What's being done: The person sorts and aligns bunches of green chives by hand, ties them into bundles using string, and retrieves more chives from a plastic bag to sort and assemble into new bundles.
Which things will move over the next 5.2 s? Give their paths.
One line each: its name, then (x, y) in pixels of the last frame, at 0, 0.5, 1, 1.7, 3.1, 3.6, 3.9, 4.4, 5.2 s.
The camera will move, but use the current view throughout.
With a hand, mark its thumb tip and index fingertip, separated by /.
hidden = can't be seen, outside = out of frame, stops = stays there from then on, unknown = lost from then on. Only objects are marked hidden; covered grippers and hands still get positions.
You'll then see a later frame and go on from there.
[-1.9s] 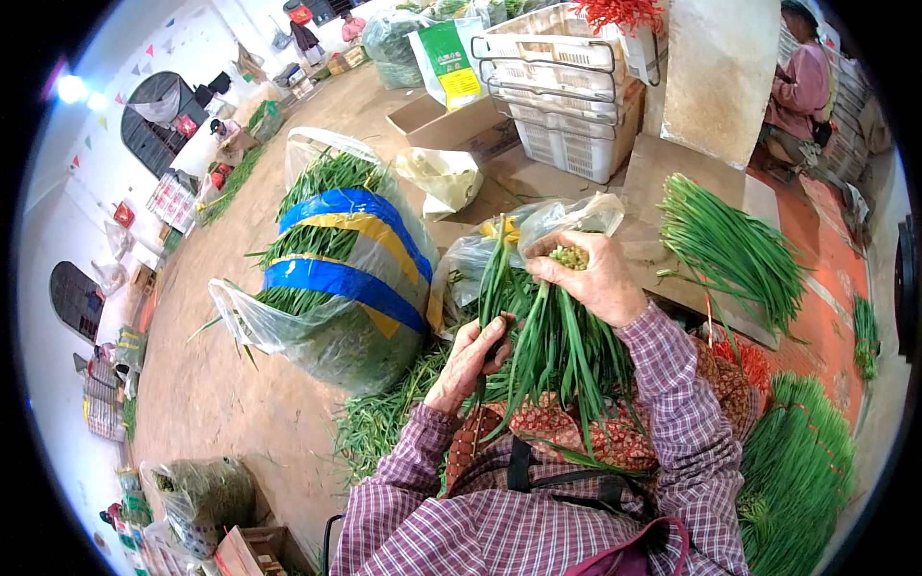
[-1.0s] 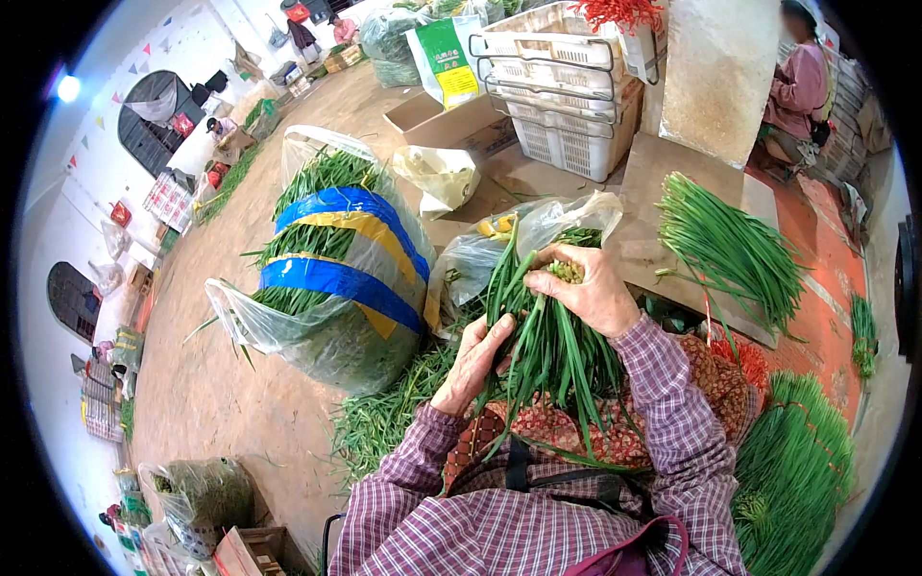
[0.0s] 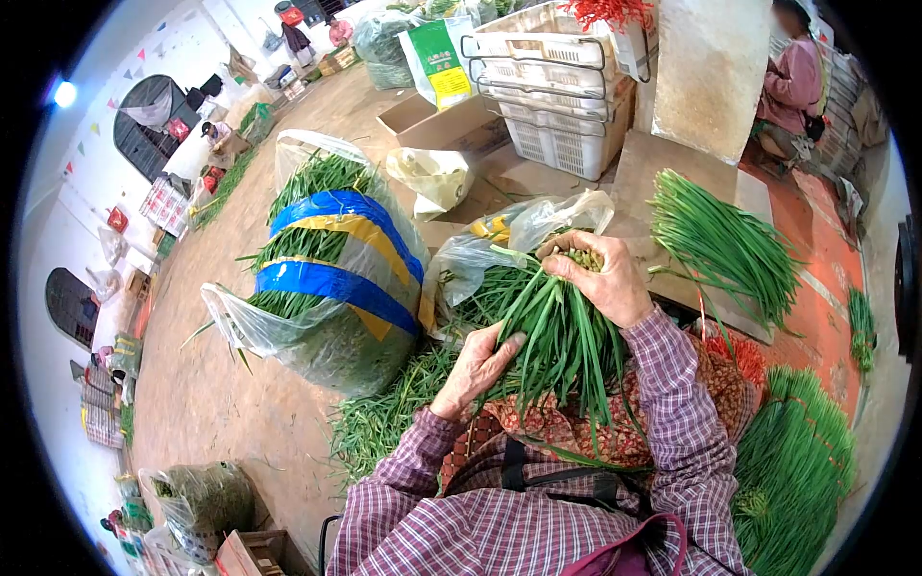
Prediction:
handful of green chives: (568, 325) (554, 337) (555, 342) (556, 341) (547, 332) (541, 308) (519, 316) (457, 262) (484, 278)
left hand: (519, 334)/(520, 320) (513, 282)/(525, 276) (443, 246)/(464, 250) (576, 347)/(569, 303) (567, 326)/(562, 293) (538, 305)/(536, 273) (483, 280)/(490, 232) (362, 194)/(366, 178) (443, 239)/(431, 208)
right hand: (548, 263)/(545, 254) (536, 285)/(537, 278) (528, 294)/(535, 284) (513, 262)/(516, 252) (564, 198)/(579, 174) (529, 349)/(556, 260) (521, 347)/(532, 263) (557, 320)/(520, 300) (617, 307)/(614, 303)

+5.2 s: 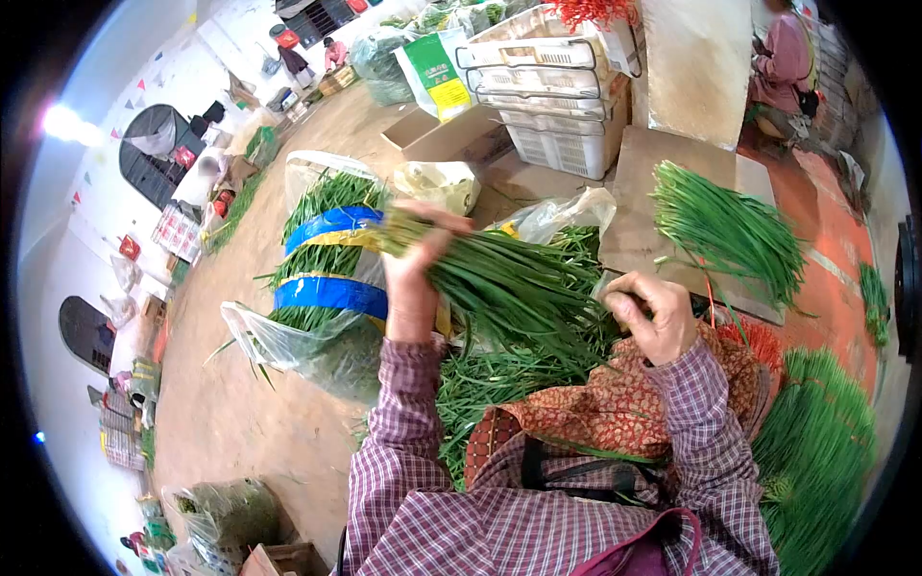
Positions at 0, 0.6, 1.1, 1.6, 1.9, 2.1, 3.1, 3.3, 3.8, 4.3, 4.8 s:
handful of green chives: (490, 276) (631, 384) (623, 360) (643, 359) (640, 357) stops
left hand: (449, 243)/(437, 216) (690, 469)/(693, 460) (683, 462)/(707, 452) (678, 487)/(698, 475) (668, 488)/(687, 475) (668, 490)/(686, 481) (668, 490)/(685, 483) (671, 490)/(687, 483) (671, 488)/(686, 481) (669, 488)/(683, 482) (664, 488)/(678, 483)
right hand: (619, 296)/(616, 292) (718, 350)/(715, 345) (632, 402)/(631, 393) (625, 431)/(620, 423) (637, 404)/(638, 397) (628, 406)/(631, 395) (615, 393)/(623, 385) (604, 395)/(613, 381) (602, 386)/(607, 384) (619, 412)/(628, 399) (620, 411)/(628, 403)

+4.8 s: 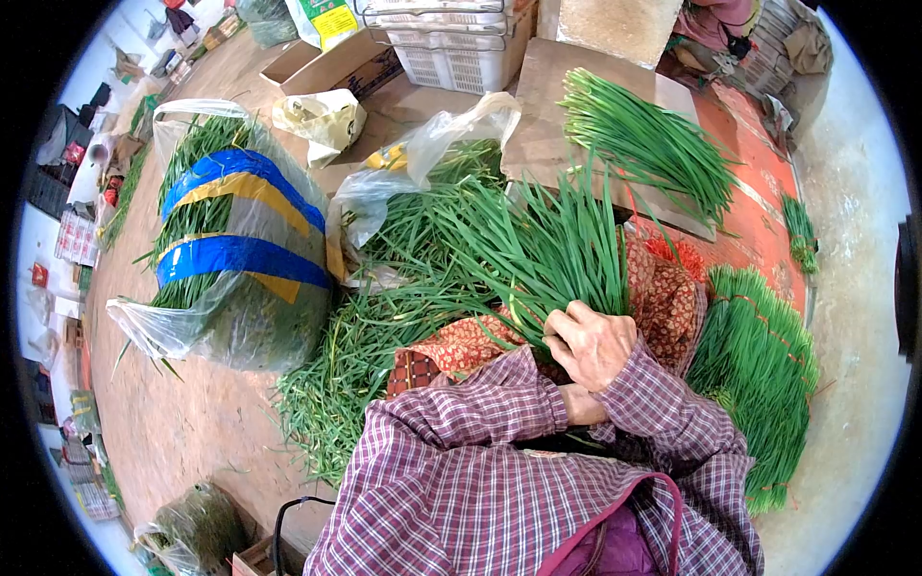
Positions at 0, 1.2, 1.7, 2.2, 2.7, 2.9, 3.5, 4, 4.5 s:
handful of green chives: (559, 271) (563, 308) (562, 302) (555, 304) (553, 300) (552, 302) (562, 302) (460, 216) (429, 178)
left hand: (612, 417)/(625, 409) (636, 408)/(635, 399) (636, 400)/(639, 390) (629, 409)/(632, 398) (629, 405)/(632, 394) (630, 405)/(632, 394) (631, 412)/(635, 402) (328, 124)/(330, 98) (266, 105)/(267, 79)
right hand: (553, 341)/(561, 331) (623, 225)/(636, 214) (622, 210)/(629, 206) (564, 234)/(557, 225) (587, 242)/(589, 227) (585, 262)/(583, 243) (583, 206)/(592, 201) (499, 258)/(491, 149) (622, 141)/(614, 96)

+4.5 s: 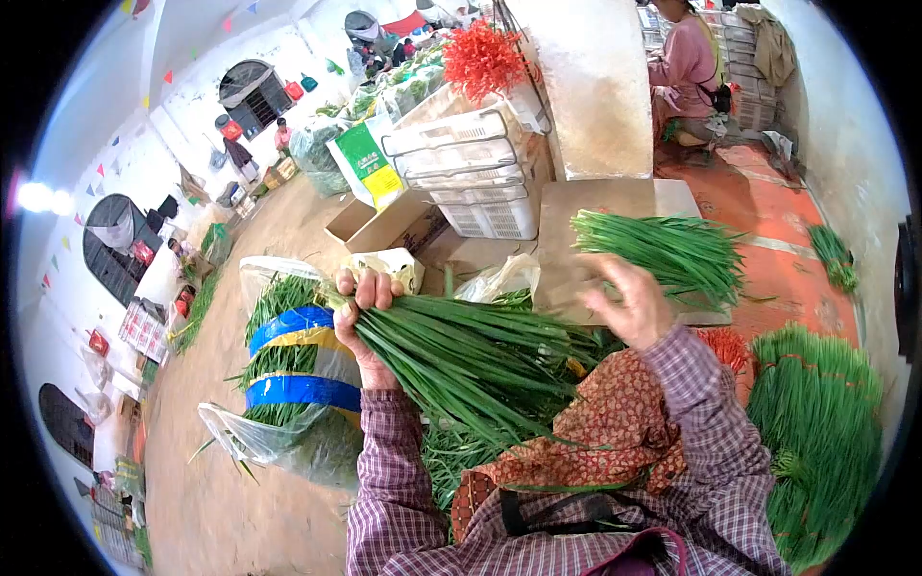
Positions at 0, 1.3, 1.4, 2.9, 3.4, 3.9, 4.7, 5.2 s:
handful of green chives: (454, 350) (643, 213) (638, 213) hidden hidden hidden hidden hidden
left hand: (350, 310)/(347, 290) (534, 189)/(542, 186) (557, 192)/(559, 192) (561, 186)/(552, 176) (609, 203)/(584, 168) (629, 286)/(632, 212) (616, 280)/(639, 218) (613, 279)/(642, 220)
right hand: (578, 297)/(574, 258) (652, 218)/(635, 171) (645, 218)/(628, 175) (631, 269)/(626, 207) (630, 272)/(621, 211) (645, 272)/(643, 218) (624, 301)/(625, 293) (606, 341)/(610, 334)

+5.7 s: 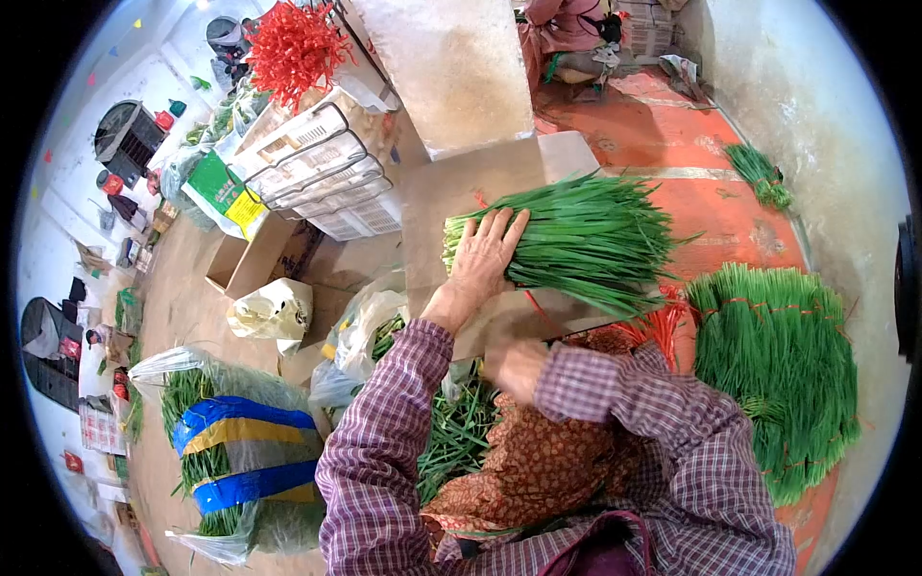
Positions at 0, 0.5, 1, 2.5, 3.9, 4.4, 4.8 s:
red tying string: (536, 305) (536, 305) (536, 305) (536, 305) (508, 267) (511, 228) (512, 233)
left hand: (509, 281)/(525, 209) (511, 280)/(523, 210) (511, 272)/(521, 205) (515, 275)/(508, 210) (512, 271)/(509, 209) (513, 265)/(494, 207) (480, 192)/(459, 191)
right hand: (515, 379)/(507, 375) (573, 338)/(563, 338) (508, 331)/(508, 322) (558, 279)/(564, 272) (512, 259)/(521, 254) (508, 216)/(513, 205) (510, 222)/(515, 213)

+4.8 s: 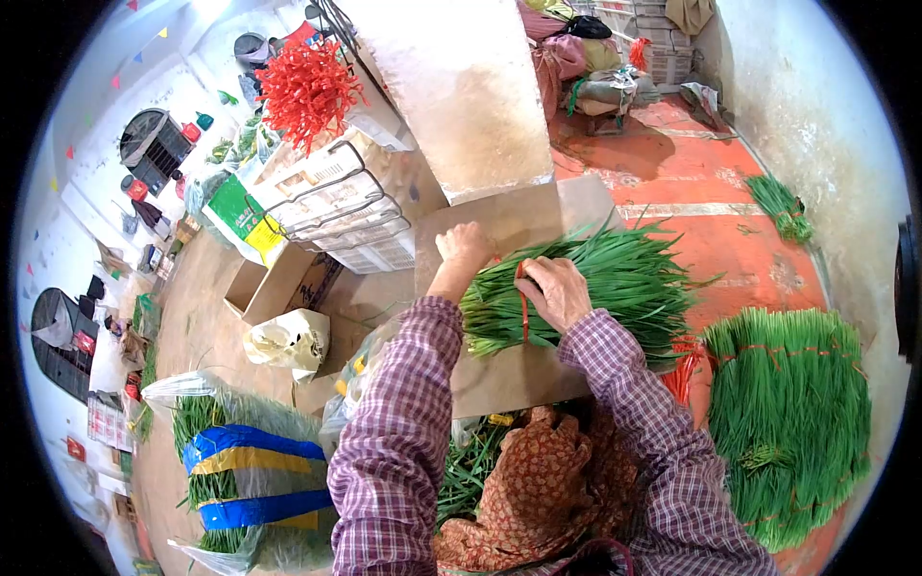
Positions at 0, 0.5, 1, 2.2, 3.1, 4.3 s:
large bundle of green chives: (576, 292) (588, 296) (583, 314) (576, 364) (576, 367) (569, 356)
red tying string: (523, 295) (513, 306) (513, 331) (532, 367) (534, 374) (530, 335)
left hand: (494, 244)/(474, 241) (510, 245)/(487, 245) (531, 272)/(525, 271) (520, 344)/(519, 338) (536, 393)/(523, 353) (531, 392)/(518, 330)
right hand: (521, 282)/(527, 272) (520, 286)/(525, 276) (519, 317)/(524, 307) (527, 356)/(541, 352) (532, 360)/(549, 357) (526, 321)/(534, 321)

